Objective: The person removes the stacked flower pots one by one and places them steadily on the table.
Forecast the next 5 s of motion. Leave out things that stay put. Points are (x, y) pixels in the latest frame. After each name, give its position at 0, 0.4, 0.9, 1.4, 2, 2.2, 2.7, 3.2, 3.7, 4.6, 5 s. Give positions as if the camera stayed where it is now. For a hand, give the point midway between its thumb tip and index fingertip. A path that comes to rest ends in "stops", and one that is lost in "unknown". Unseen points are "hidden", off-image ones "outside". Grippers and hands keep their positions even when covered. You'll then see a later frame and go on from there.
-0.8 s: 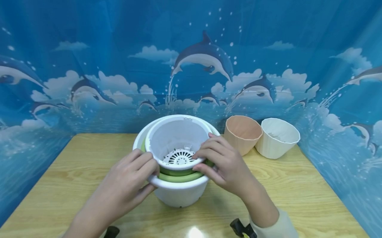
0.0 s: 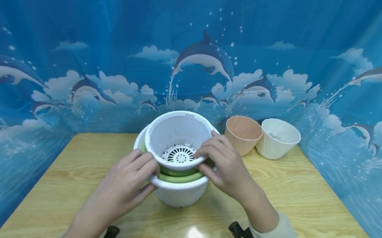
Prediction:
small white round flower pot: (180, 141) (180, 141) (180, 140) (180, 140) (181, 137) (181, 137) (184, 133) (187, 132) (190, 130) (200, 123) (209, 117)
right hand: (195, 161) (196, 160) (196, 159) (196, 158) (197, 158) (198, 158) (201, 157) (206, 156) (209, 155) (220, 152) (230, 149)

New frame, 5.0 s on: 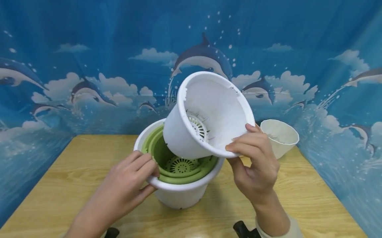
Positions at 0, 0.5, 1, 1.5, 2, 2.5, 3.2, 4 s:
small white round flower pot: (207, 118) (218, 111) (227, 108) (234, 106) (236, 106) (239, 104) stops
right hand: (229, 149) (240, 144) (246, 138) (252, 133) (254, 132) (252, 131) (249, 130) (248, 129)

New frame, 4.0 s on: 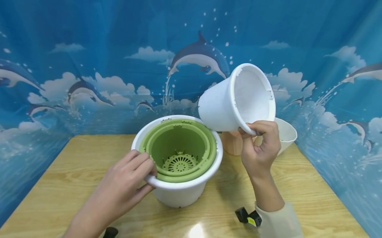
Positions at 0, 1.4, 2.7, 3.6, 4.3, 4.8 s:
small white round flower pot: (236, 101) (238, 105) (210, 124) (205, 132) stops
large white flower pot with nested green pot: (177, 163) (172, 165) (164, 167) stops
left hand: (156, 181) (151, 185) (143, 190) (141, 194) stops
right hand: (246, 126) (246, 125) (215, 136) (208, 144) stops

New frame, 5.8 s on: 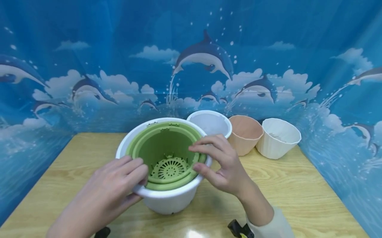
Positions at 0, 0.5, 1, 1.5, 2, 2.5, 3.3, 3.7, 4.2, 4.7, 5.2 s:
right hand: (192, 158) (179, 179) (179, 179) (179, 179) (179, 178) (178, 177) (180, 175) (182, 170) (181, 173) (184, 171) (186, 168)

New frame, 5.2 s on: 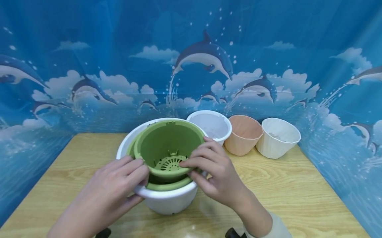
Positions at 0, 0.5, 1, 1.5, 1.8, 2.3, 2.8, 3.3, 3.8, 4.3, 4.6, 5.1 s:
small green flower pot with label: (169, 151) (171, 151) (175, 143) (176, 144) (178, 141) (189, 130) (195, 126) (203, 123) (208, 120) (229, 125) (239, 121) (246, 125)
right hand: (186, 169) (190, 163) (197, 158) (198, 158) (200, 157) (214, 152) (224, 150) (239, 146) (250, 142) (263, 134) (264, 128) (265, 124)

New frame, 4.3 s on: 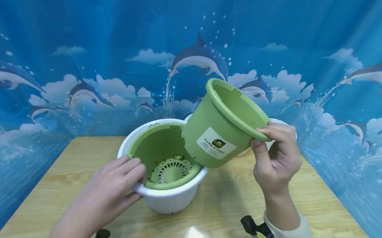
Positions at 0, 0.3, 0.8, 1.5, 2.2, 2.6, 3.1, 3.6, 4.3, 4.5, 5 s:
small green flower pot with label: (223, 125) (233, 121) (240, 125) (246, 149) (249, 170) (251, 168) (253, 166) (262, 165) (269, 162) stops
right hand: (256, 134) (257, 128) (258, 124) (250, 133) (242, 146) (242, 151) (233, 164) (245, 168) (255, 166) (256, 166) (250, 161)

